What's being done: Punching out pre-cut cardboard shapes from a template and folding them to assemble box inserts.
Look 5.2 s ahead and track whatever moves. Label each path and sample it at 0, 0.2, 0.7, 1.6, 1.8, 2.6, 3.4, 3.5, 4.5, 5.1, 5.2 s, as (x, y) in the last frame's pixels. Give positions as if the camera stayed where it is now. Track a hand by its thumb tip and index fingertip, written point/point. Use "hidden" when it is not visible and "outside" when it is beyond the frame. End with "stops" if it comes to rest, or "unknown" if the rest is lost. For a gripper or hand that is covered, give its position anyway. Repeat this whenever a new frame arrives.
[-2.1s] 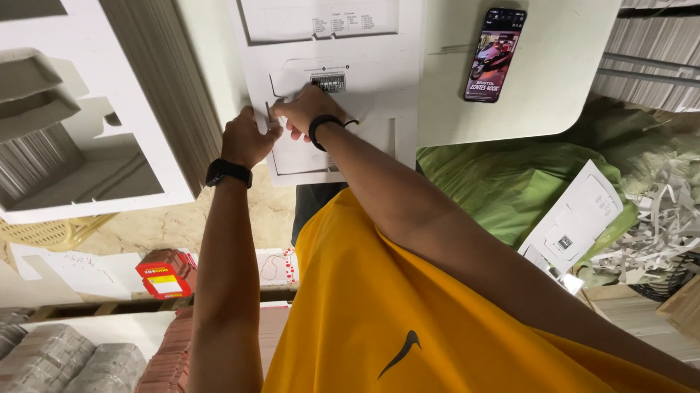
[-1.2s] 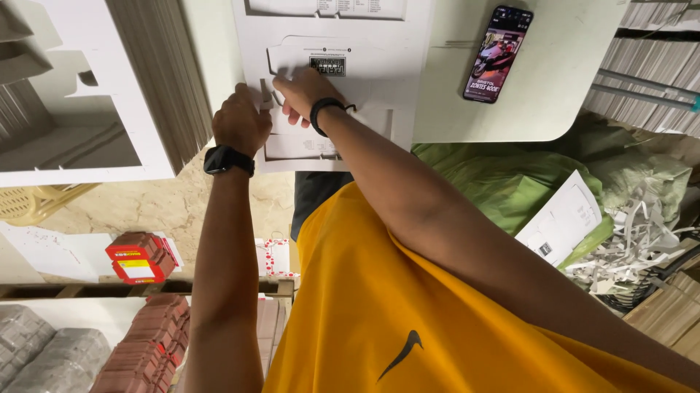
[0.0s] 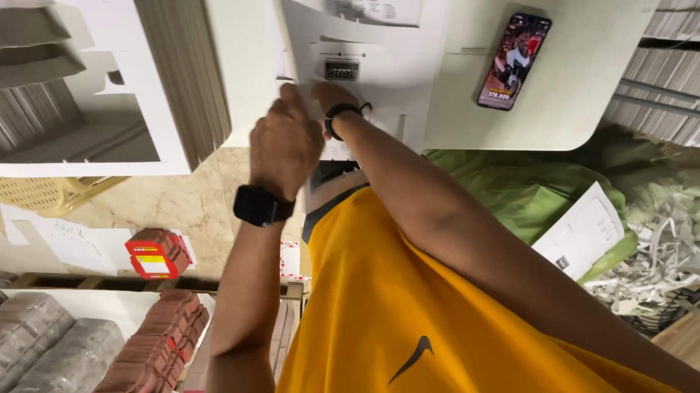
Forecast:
left hand: (307, 119)/(291, 108) (278, 115)/(262, 101) (278, 106)/(274, 97) (340, 93)/(293, 41) (400, 64)/(335, 4) (401, 72)/(332, 1) (392, 69)/(327, 3) (394, 70)/(325, 3) (412, 93)/(340, 25) (399, 95)/(336, 22) (402, 93)/(336, 21)
right hand: (311, 123)/(317, 121) (303, 122)/(313, 128) (428, 95)/(444, 76) (428, 57)/(442, 71) (423, 57)/(437, 76) (417, 60)/(429, 79) (399, 56)/(423, 86) (401, 62)/(421, 87) (427, 92)/(436, 93) (409, 99)/(420, 99) (412, 97)/(424, 97)

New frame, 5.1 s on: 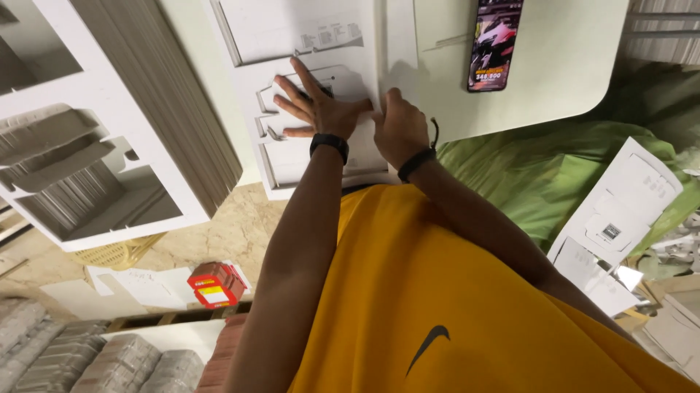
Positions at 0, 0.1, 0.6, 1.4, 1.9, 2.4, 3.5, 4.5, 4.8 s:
left hand: (367, 109)/(289, 61) (370, 107)/(289, 60) (363, 108)/(288, 59) (365, 109)/(286, 61) (372, 104)/(286, 60) (370, 105)/(289, 59) (372, 105)/(287, 59) (374, 104)/(292, 60) (354, 90)/(291, 59)
right hand: (378, 110)/(389, 108) (380, 108)/(391, 106) (374, 125)/(392, 136) (374, 126)/(401, 137) (372, 118)/(385, 126) (373, 117)/(379, 125) (372, 119)/(380, 123) (376, 106)/(374, 125) (378, 94)/(392, 99)

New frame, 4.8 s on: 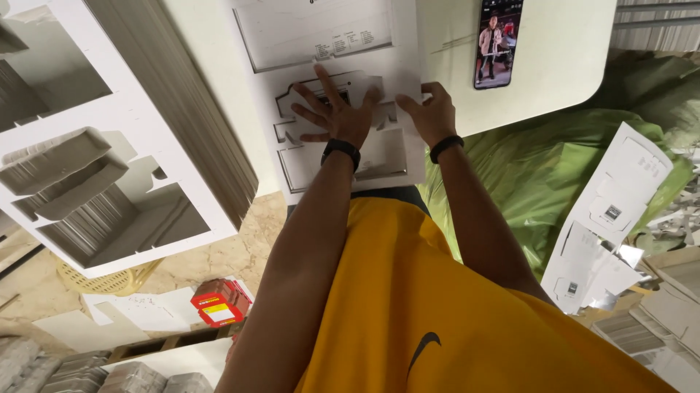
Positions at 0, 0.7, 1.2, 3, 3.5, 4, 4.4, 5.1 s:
white die-cut cardboard frame sheets: (326, 64) (327, 71) (329, 71) (318, 19) (122, 198) outside outside (40, 127)
right hand: (399, 99)/(411, 102) (396, 73)/(392, 92) (398, 70)/(392, 92) (409, 93)/(445, 23) (249, 150)/(238, 113) (80, 221)/outside (54, 188)/(10, 120) (80, 146)/(98, 84)

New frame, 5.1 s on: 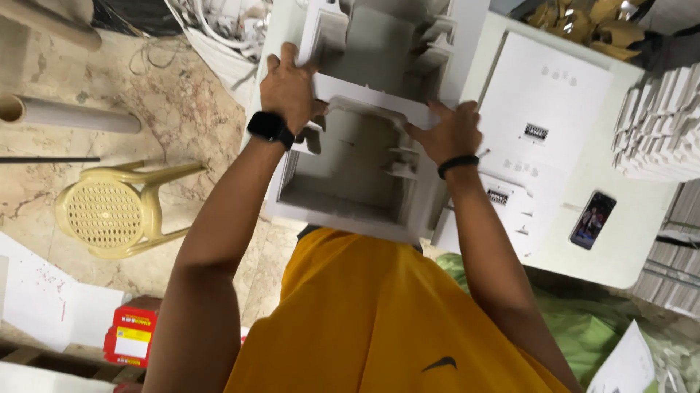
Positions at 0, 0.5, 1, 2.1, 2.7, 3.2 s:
left hand: (330, 112)/(317, 71) (326, 110)/(315, 70) (326, 106)/(318, 76) (281, 179)/(270, 171) (290, 177)/(260, 156) (291, 171)/(269, 177)
right hand: (404, 124)/(434, 103) (401, 128)/(427, 110) (401, 129)/(423, 113) (406, 130)/(428, 115) (402, 127)/(429, 114) (404, 126)/(432, 101)

